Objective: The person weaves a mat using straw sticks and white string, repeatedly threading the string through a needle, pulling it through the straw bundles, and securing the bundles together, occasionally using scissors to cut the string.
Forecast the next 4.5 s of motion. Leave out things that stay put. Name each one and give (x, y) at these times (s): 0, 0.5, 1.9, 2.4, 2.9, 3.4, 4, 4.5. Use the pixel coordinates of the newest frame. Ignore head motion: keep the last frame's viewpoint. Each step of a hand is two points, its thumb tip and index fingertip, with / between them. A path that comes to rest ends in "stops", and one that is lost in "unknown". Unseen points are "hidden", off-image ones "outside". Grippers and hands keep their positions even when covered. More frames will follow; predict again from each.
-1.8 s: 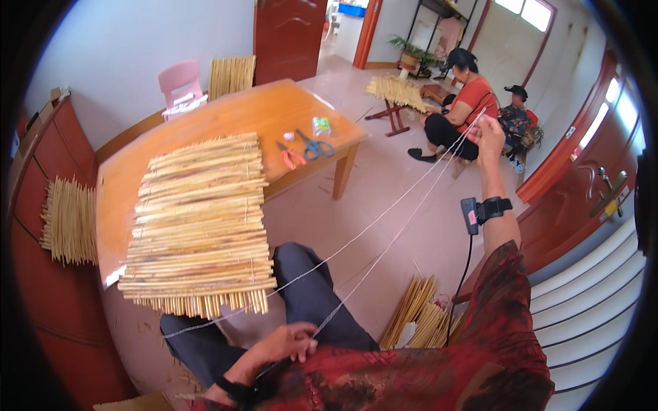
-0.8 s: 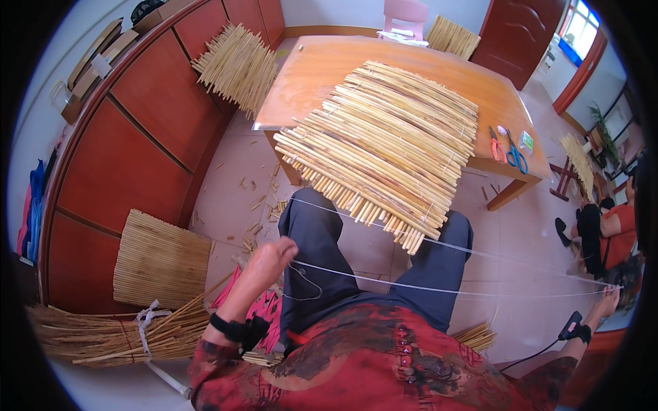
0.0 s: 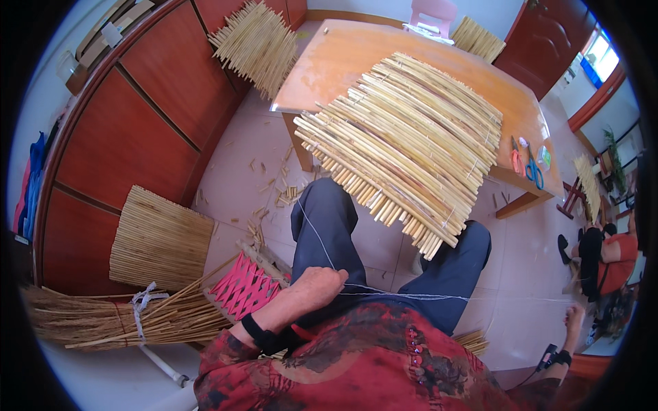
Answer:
white string: (422, 297) (387, 292) (417, 277) (401, 274) stops
left hand: (343, 286)/(335, 281) (350, 278)/(344, 275) (329, 273)/(328, 268) (302, 262)/(303, 257) (291, 265)/(292, 262) (284, 268)/(289, 266) (287, 272)/(294, 277) (294, 277)/(298, 280)
right hand: (568, 307)/(566, 304) (534, 242)/(530, 239) (512, 270)/(510, 281) (509, 272)/(510, 276) (524, 262)/(525, 271) (532, 257)/(532, 258) (524, 260)/(522, 264) (522, 262)/(520, 266)

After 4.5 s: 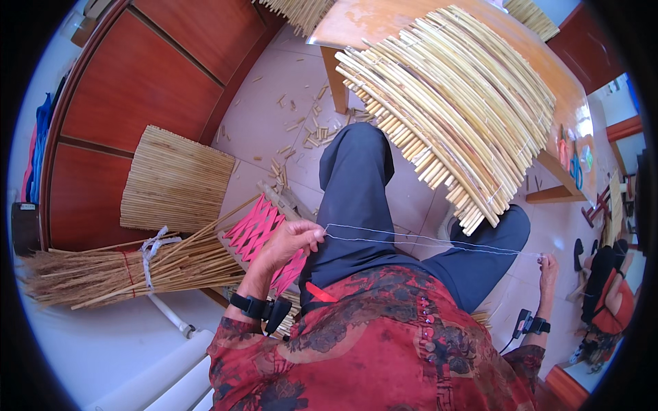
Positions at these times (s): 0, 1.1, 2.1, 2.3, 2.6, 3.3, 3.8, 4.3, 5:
white string: (430, 241) (435, 235) (407, 223) (444, 229) (423, 224) (414, 192) (408, 193) stops
left hand: (319, 232)/(324, 235) (223, 161)/(231, 158) (269, 133)/(272, 133) (385, 170)/(385, 172) (412, 196)/(412, 196) (395, 194)/(403, 180) (397, 200)/(399, 178) (400, 196)/(394, 167) (404, 189)/(408, 177)
right hand: (544, 257)/(541, 260) (522, 266)/(516, 267) (534, 297)/(537, 286) (558, 247)/(559, 235) (429, 197)/(424, 186) (445, 171)/(439, 172) (424, 182)/(417, 185) (408, 182)/(404, 181) (416, 175)/(413, 173)

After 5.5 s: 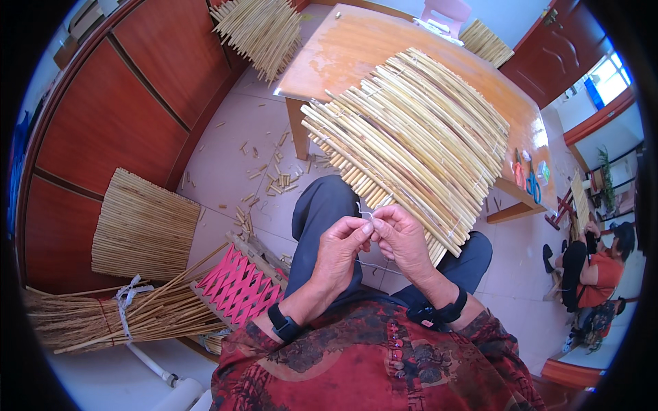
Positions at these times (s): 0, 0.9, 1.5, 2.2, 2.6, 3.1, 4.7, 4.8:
white string: (368, 236) (374, 236) (367, 242) (358, 247) (361, 245) (364, 244) (337, 219) (336, 222)
left hand: (367, 228)/(370, 227) (359, 228)/(361, 224) (350, 220)/(352, 219) (355, 233)/(356, 231) (355, 229)/(358, 222) (364, 243)/(369, 228) (263, 181)/(272, 182) (246, 182)/(254, 181)

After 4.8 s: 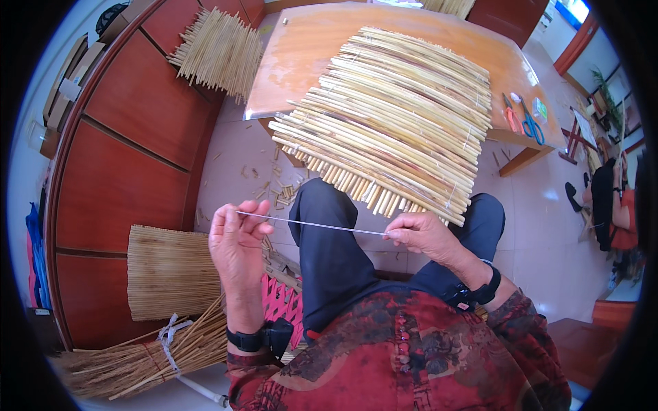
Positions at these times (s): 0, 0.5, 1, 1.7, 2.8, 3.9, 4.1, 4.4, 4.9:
white string: (317, 225) (361, 236) (353, 258) (425, 260) (398, 249) (395, 253) (398, 250) (404, 241) (405, 236)
left hand: (226, 213)/(233, 210) (215, 215)/(220, 213) (188, 239)/(189, 240) (410, 259)/(420, 238) (296, 220)/(297, 227) (203, 199)/(207, 200) (196, 199)/(200, 202) (183, 198)/(188, 199) (176, 204)/(179, 203)
right hand: (395, 235)/(389, 240) (449, 242)/(444, 244) (469, 254)/(466, 252) (440, 265)/(438, 260) (461, 274)/(461, 263) (493, 274)/(491, 269) (499, 270)/(497, 268) (514, 257)/(514, 257) (520, 246)/(516, 247)

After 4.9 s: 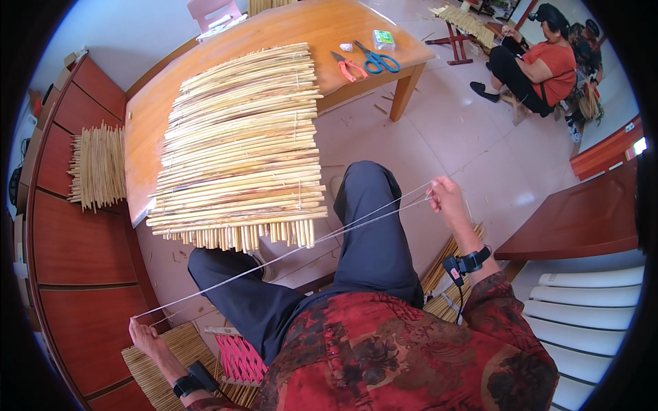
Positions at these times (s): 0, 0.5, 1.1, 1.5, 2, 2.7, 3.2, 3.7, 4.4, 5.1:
white string: (290, 253) (295, 274) (301, 263) (291, 253) (252, 262) (323, 206) (338, 216) (302, 262) (298, 212) (320, 225)
left hand: (129, 320)/(132, 318) (127, 326)/(130, 324) (133, 312)/(136, 311) (184, 275)/(188, 279) (223, 275)/(222, 276) (125, 277)/(131, 276) (204, 268)/(211, 276) (280, 268)/(281, 270) (106, 291)/(113, 291) (183, 274)/(189, 280)
right hand: (433, 182)/(429, 186) (423, 190)/(418, 192) (455, 177)/(454, 175) (438, 154)/(434, 149) (286, 259)/(279, 261) (474, 158)/(471, 162) (486, 154)/(484, 146) (327, 259)/(317, 254) (464, 154)/(463, 157) (465, 151)/(462, 146)

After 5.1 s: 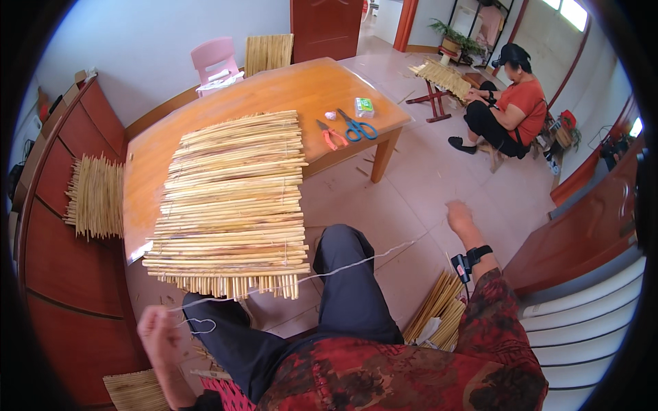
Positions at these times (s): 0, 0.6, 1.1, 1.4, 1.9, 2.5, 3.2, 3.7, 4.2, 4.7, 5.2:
white string: (303, 278) (270, 319) (289, 280) (286, 295) (290, 314) (294, 284) (297, 290) (293, 315) (278, 290) (274, 290) (263, 322)
left hand: (180, 311)/(185, 317) (245, 328)/(249, 330) (175, 325)/(184, 332) (229, 325)/(235, 328) (281, 326)/(283, 325) (194, 341)/(194, 340) (192, 343)/(189, 339) (289, 321)/(291, 286) (214, 336)/(218, 338) (175, 349)/(175, 351) (191, 345)/(199, 348)
right hand: (439, 206)/(436, 202) (300, 303)/(298, 303) (427, 207)/(427, 210) (442, 201)/(439, 198) (310, 313)/(307, 314) (430, 195)/(425, 201) (433, 206)/(430, 214) (313, 303)/(308, 302) (397, 197)/(392, 208) (420, 191)/(415, 200) (418, 220)/(415, 215)

